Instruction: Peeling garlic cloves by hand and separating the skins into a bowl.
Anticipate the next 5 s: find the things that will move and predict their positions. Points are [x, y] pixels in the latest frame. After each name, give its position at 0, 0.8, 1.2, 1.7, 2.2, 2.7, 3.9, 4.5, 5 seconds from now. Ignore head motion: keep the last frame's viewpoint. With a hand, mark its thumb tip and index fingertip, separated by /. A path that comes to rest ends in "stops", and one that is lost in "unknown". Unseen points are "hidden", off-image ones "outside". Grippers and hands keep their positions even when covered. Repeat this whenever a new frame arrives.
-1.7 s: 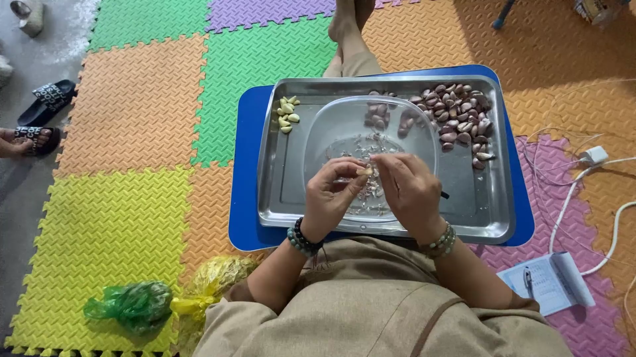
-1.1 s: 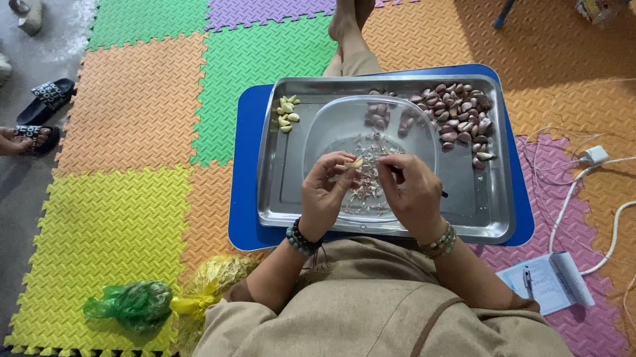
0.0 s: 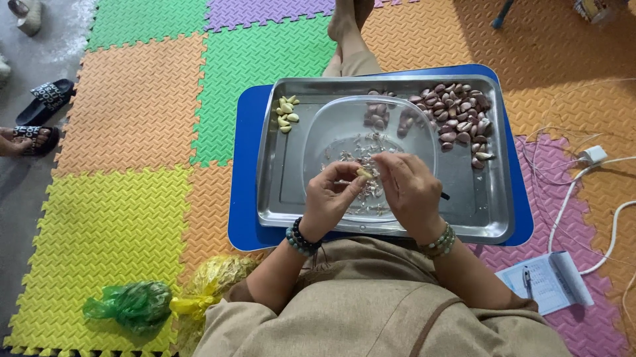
pale yellow garlic clove: [364, 174] [357, 169] [360, 174] [359, 174] [357, 167] [358, 168] [352, 163] [353, 163] [359, 169]
small black-handled knife: [413, 182] [396, 179] [400, 181] [404, 179] [397, 179] [401, 179] [409, 181] [395, 176] [396, 175]
left hand: [365, 179]/[360, 169] [353, 172]/[359, 157] [353, 172]/[363, 159] [353, 173]/[362, 159] [352, 172]/[352, 151] [359, 175]/[351, 150] [347, 169]/[345, 151] [351, 170]/[347, 155] [359, 176]/[353, 169]
right hand: [378, 163]/[373, 157] [371, 172]/[366, 162] [371, 176]/[364, 166] [385, 163]/[378, 156] [375, 168]/[370, 161] [370, 172]/[364, 163] [374, 163]/[369, 157] [372, 170]/[368, 160] [374, 170]/[370, 157]

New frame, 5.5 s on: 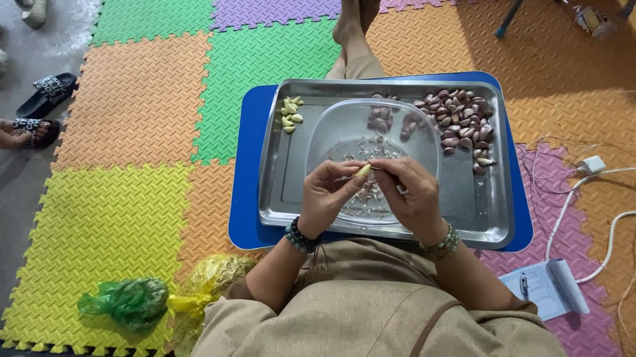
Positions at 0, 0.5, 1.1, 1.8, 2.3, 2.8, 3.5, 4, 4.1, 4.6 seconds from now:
pale yellow garlic clove: [363, 172] [361, 171] [278, 112] hidden hidden hidden hidden hidden hidden hidden
purple-skinned garlic clove: [479, 170] [479, 170] [479, 170] [479, 170] [479, 170] [467, 160] [363, 170] [361, 168] [362, 169] [356, 167]
small black-handled knife: [399, 178] [401, 177] [430, 170] [497, 165] [522, 181] [501, 184] [404, 170] [402, 180] [404, 179] [388, 180]
left hand: [364, 180]/[357, 174] [359, 176]/[354, 165] [276, 115]/[273, 107] [268, 115]/[267, 114] [286, 133]/[296, 106] [339, 169]/[357, 146] [362, 175]/[363, 160] [360, 172]/[363, 155] stops
right hand: [375, 170]/[371, 162] [373, 166]/[371, 161] [384, 161]/[385, 156] [472, 154]/[482, 153] [496, 169]/[495, 161] [468, 167]/[471, 161] [379, 169]/[388, 143] [368, 174]/[363, 165] [367, 173]/[364, 166] [361, 176]/[365, 165]

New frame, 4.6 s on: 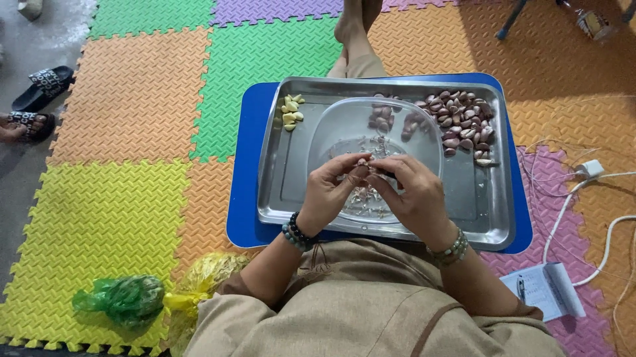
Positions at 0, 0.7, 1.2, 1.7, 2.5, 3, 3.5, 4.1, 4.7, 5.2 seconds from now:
left hand: [363, 169]/[366, 153] [362, 171]/[365, 158] [369, 177]/[369, 162] [368, 177]/[370, 163] [366, 178]/[362, 162] [372, 177]/[365, 166] [372, 180]/[366, 168] [366, 183]/[368, 171] [349, 164]/[352, 153] [363, 176]/[359, 162]
right hand: [367, 173]/[371, 162] [372, 168]/[369, 154] [375, 169]/[369, 159] [374, 172]/[370, 161] [373, 177]/[368, 167] [371, 178]/[366, 171] [373, 176]/[367, 171] [375, 174]/[372, 170] [381, 167]/[374, 160] [369, 173]/[363, 164]

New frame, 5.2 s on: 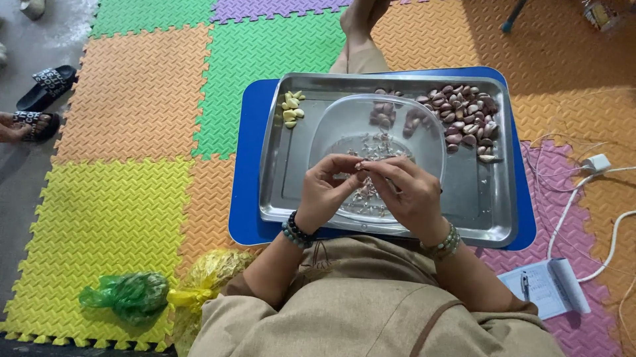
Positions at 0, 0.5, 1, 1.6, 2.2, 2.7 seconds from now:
right hand: [370, 173]/[363, 164] [371, 173]/[364, 163] [373, 170]/[365, 161] [384, 160]/[376, 152] [373, 167]/[372, 159] [371, 170]/[366, 163]

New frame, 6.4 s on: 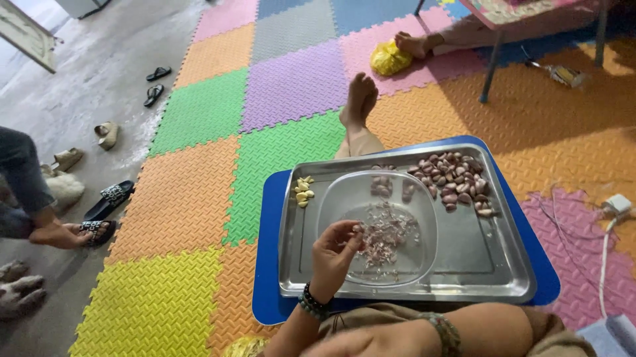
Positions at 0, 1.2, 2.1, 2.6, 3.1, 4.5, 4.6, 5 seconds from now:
purple-skinned garlic clove: [357, 231] [350, 225] [354, 222] [350, 221] [351, 220] [354, 212] stops
small black-handled knife: hidden [385, 214] [395, 206] [391, 206] [393, 204] [381, 215] [379, 216] [377, 219]
left hand: [362, 240]/[359, 224] [352, 235]/[348, 219] [356, 234]/[353, 218] [352, 233]/[349, 217] [354, 232]/[350, 218] [359, 219]/[352, 208] stops
right hand: [344, 356]/outside [379, 221]/[375, 205] [389, 214]/[386, 198] [383, 212]/[381, 199] [386, 212]/[384, 197] [368, 214]/[362, 209] [367, 215]/[362, 210] [363, 219]/[358, 210]

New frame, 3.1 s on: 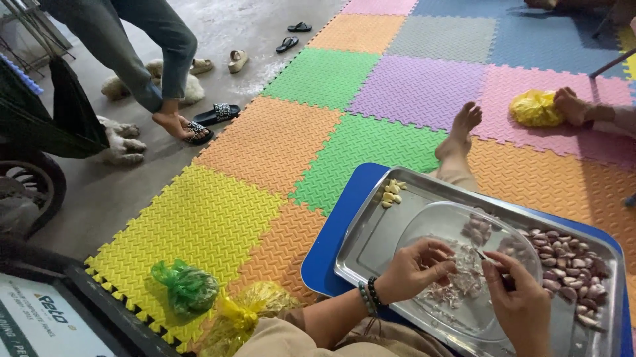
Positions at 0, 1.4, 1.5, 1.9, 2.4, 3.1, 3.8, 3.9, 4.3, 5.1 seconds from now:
purple-skinned garlic clove: [450, 258] [460, 252] [460, 253] [460, 257] [462, 260] [462, 261] [462, 263] [462, 264] [463, 265] [459, 259]
small black-handled knife: [498, 267] [493, 272] [490, 272] [489, 273] [493, 281] [499, 286] [503, 289] [502, 289] [501, 290] [511, 294]
left hand: [449, 270]/[449, 255] [458, 261]/[454, 247] [459, 261]/[455, 248] [461, 266]/[459, 251] [462, 269]/[459, 255] [456, 264]/[454, 253] [465, 272]/[462, 259] stops
right hand: [486, 270]/[491, 255] [478, 263]/[475, 255] [475, 263]/[474, 256] [473, 265]/[472, 254] [472, 273]/[479, 260] [478, 268]/[481, 260] [470, 273]/[472, 263] [469, 272]/[471, 263] [470, 274]/[468, 264] [483, 269]/[479, 259]

